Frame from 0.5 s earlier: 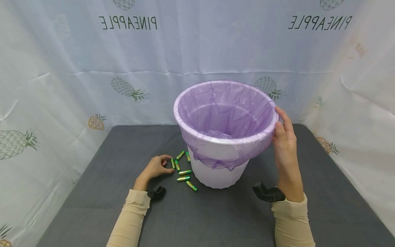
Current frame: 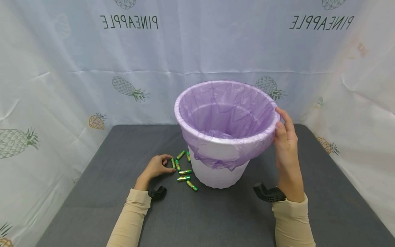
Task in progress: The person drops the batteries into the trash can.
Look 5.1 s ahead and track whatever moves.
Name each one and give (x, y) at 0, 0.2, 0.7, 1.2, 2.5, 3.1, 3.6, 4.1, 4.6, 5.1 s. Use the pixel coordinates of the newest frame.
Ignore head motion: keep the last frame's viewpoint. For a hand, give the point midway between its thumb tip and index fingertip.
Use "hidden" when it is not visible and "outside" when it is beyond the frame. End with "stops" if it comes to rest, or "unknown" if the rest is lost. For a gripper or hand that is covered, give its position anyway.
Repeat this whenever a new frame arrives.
green and yellow battery: (173, 163) (173, 163) (171, 160) (170, 156) (170, 144) (169, 132) (167, 123) (167, 115) (174, 109) (180, 108)
left hand: (174, 166) (173, 166) (172, 163) (170, 158) (171, 146) (169, 135) (167, 127) (167, 118) (174, 111) (180, 110)

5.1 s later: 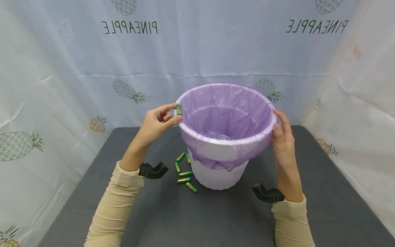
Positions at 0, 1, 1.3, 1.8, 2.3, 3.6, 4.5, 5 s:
left hand: (179, 112) (171, 117) (169, 121) (169, 130) (169, 140) (175, 153) (178, 158) (176, 158)

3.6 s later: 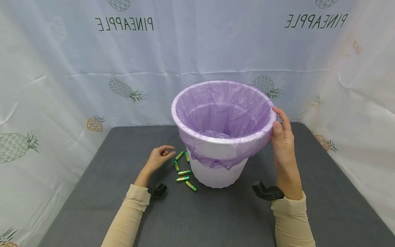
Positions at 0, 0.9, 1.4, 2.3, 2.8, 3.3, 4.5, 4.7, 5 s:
green and yellow battery: (179, 155) (180, 155) (179, 154) (172, 154) (171, 153) (170, 147) (164, 133) (163, 130) (162, 128)
left hand: (174, 152) (177, 157) (175, 157) (168, 156) (167, 156) (166, 150) (161, 136) (160, 135) (158, 131)

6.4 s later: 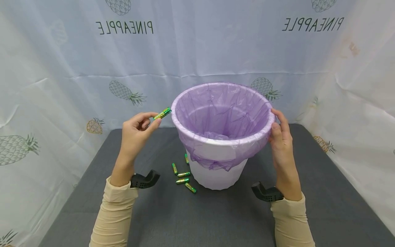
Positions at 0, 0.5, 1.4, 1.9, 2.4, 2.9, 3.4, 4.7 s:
green and yellow battery: (163, 114) (175, 112) hidden hidden hidden hidden hidden hidden
left hand: (158, 120) (170, 117) (170, 116) (163, 124) (162, 134) (162, 141) (164, 144) (171, 161)

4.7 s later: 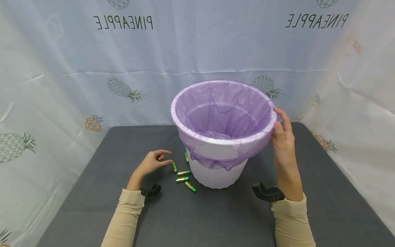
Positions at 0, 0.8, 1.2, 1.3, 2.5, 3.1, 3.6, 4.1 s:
green and yellow battery: (174, 167) (174, 167) (175, 167) (175, 167) (173, 164) (171, 158) (171, 155) (169, 151)
left hand: (170, 159) (173, 168) (174, 169) (174, 169) (173, 167) (171, 161) (171, 157) (170, 153)

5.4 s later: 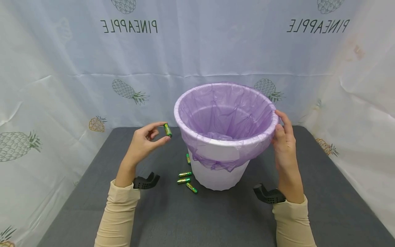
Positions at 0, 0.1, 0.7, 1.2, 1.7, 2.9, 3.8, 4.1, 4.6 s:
green and yellow battery: (168, 130) (168, 129) (168, 119) (175, 114) (185, 112) hidden hidden hidden hidden
trash can with purple liner: (223, 138) (223, 138) (223, 138) (223, 138) (225, 138) (239, 135) stops
left hand: (166, 133) (166, 132) (167, 121) (174, 117) (184, 114) (188, 116) (179, 134) (179, 137) (181, 143)
right hand: (278, 116) (278, 116) (278, 116) (279, 116) (280, 116) (295, 115) stops

